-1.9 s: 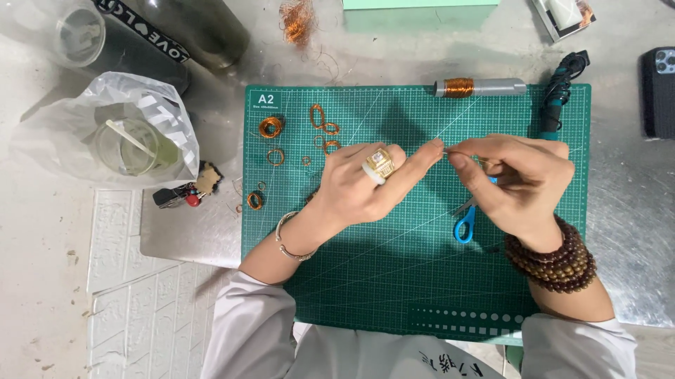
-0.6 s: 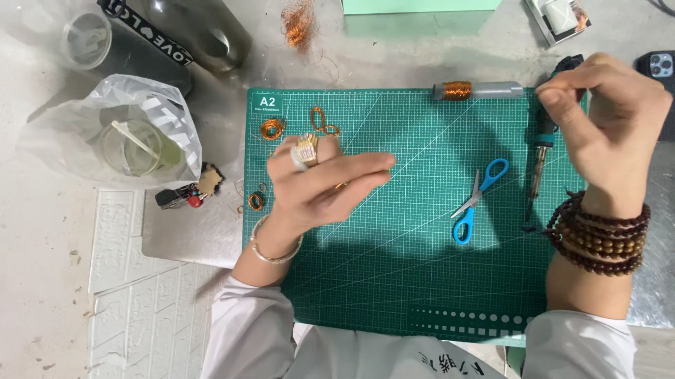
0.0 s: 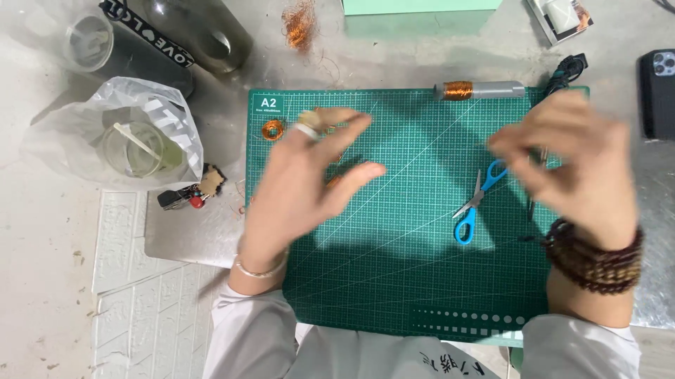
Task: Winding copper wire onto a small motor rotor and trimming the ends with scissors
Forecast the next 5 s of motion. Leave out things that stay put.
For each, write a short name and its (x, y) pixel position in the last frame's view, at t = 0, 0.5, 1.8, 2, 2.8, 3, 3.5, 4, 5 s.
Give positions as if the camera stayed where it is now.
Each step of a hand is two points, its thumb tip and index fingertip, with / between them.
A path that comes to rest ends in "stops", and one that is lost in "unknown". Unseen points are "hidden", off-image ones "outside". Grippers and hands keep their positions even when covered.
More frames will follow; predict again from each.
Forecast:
thin copper wire strand: (475, 147) (443, 171) (452, 170) (463, 162) (496, 140) (428, 191) (416, 209) (442, 194) (403, 221)
left hand: (384, 175)/(374, 122) (440, 186)/(445, 163) (421, 181)/(422, 167) (420, 187)/(420, 171) (360, 188)/(366, 174) (399, 205)/(403, 190) (398, 213)/(401, 209) (380, 206)/(380, 197) (394, 233)/(389, 241)
right hand: (500, 143)/(496, 151) (451, 179)/(447, 175) (480, 163)/(480, 173) (504, 138)/(503, 156) (642, 106)/(627, 115) (539, 168)/(536, 146) (434, 214)/(427, 208) (493, 192)/(492, 191) (418, 211)/(414, 207)

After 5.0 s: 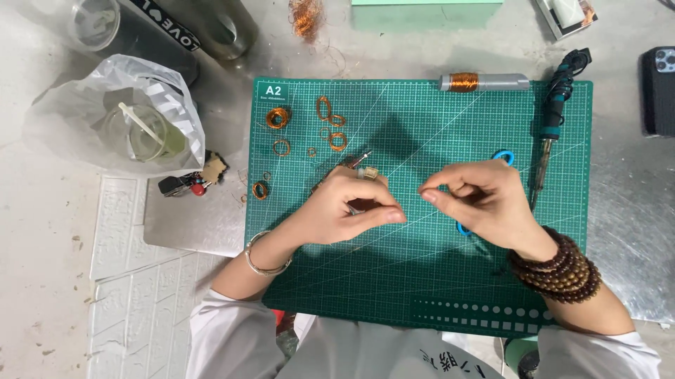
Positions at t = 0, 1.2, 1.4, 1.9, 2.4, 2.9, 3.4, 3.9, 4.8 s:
thin copper wire strand: (412, 205) (411, 193) (412, 195) (418, 205) (426, 200) (451, 187) (486, 169) (485, 175) (519, 167)
left hand: (404, 215)/(398, 224) (401, 193)/(401, 193) (397, 194)/(404, 193) (398, 206)/(402, 205) (384, 210)/(383, 201) (361, 207)/(365, 192) (333, 185)/(340, 176) (328, 175)/(326, 177) (448, 167)/(449, 169)
right hand: (426, 196)/(422, 192) (418, 197)/(412, 195) (419, 199)/(413, 205) (428, 202)/(429, 206) (472, 188)/(475, 196) (541, 172)/(542, 178) (625, 158)/(630, 156) (641, 171)/(645, 171) (597, 176)/(604, 176)

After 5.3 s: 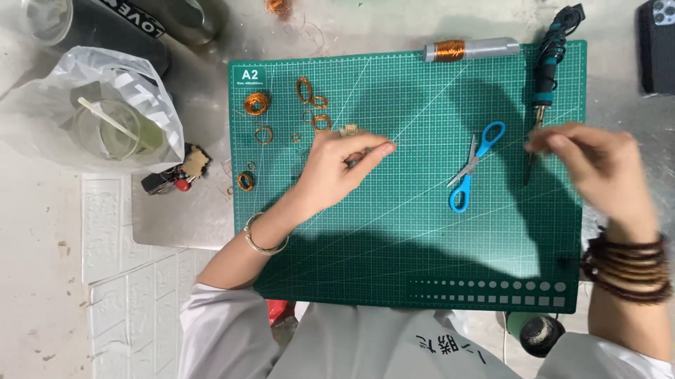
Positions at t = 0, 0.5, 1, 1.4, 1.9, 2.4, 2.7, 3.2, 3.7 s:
blue-handled scissors: (472, 164) (480, 172) (492, 189) (507, 181) (454, 172) (510, 156) (540, 153) (440, 240) (459, 193)
thin copper wire strand: (443, 146) (390, 150) (391, 155) (398, 163) (430, 181) (441, 175) (449, 166) (423, 159) (451, 162)
left hand: (390, 149)/(394, 148) (371, 153)/(374, 152) (371, 160)/(376, 155) (377, 167)/(384, 163) (421, 182)/(429, 177) (393, 173)/(394, 167) (398, 170)/(401, 164) (410, 164)/(413, 155) (439, 161)/(449, 159)
right hand: (546, 145)/(529, 144) (471, 189)/(497, 147) (498, 197)/(512, 180) (515, 203)/(525, 194) (426, 192)/(429, 184) (477, 177)/(482, 180) (507, 171)/(519, 163) (439, 281)/(423, 247) (438, 215)/(430, 219)

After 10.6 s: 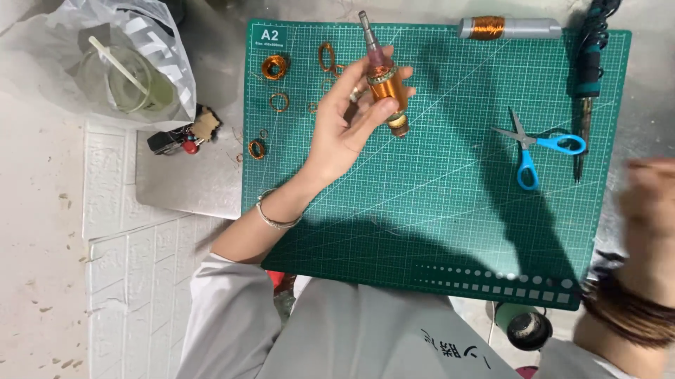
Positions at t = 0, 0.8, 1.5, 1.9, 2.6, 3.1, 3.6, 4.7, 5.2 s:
copper-wound motor rotor: (386, 86) (396, 93) (405, 105) (407, 108) (405, 110) (409, 112) (408, 114) (385, 98) (356, 92)
thin copper wire strand: hidden (479, 141) (455, 157) (453, 151) (441, 158) (436, 141) (441, 138) (471, 161) (544, 189)
left hand: (392, 104)/(390, 57) (398, 104)/(397, 78) (417, 123)/(409, 83) (417, 126)/(412, 86) (412, 129)/(407, 88) (417, 132)/(413, 91) (417, 130)/(410, 91) (385, 114)/(379, 79) (357, 104)/(347, 70)
right hand: (607, 166)/(604, 168) (519, 145)/(526, 140) (530, 150)/(530, 140) (478, 150)/(483, 142) (445, 148)/(453, 141) (438, 145)/(442, 137) (447, 137)/(445, 135) (499, 146)/(503, 147) (654, 173)/(642, 166)

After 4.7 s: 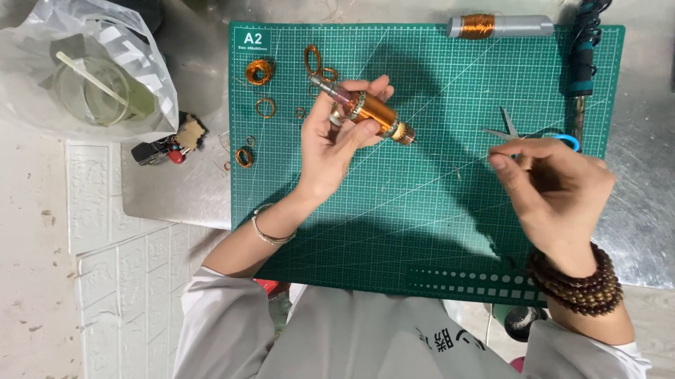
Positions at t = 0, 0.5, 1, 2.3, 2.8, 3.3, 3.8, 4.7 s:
copper-wound motor rotor: (372, 111) (342, 103) (373, 123) (392, 136) (388, 112) (388, 112) (388, 112) (382, 132)
thin copper wire strand: (464, 168) (540, 194) (587, 186) hidden hidden hidden hidden hidden
left hand: (374, 124)/(366, 88) (345, 114)/(333, 79) (373, 131)/(370, 98) (391, 150)/(383, 117) (360, 153)/(346, 159) (425, 133)/(439, 110) (398, 208)/(406, 199) (350, 182)/(367, 164)
right hand: (493, 153)/(497, 154) (651, 179)/(640, 171) outside (496, 247)/(488, 266) (472, 214)/(464, 227) (642, 336)/(636, 322) (475, 145)/(470, 144) (411, 155)/(413, 161)

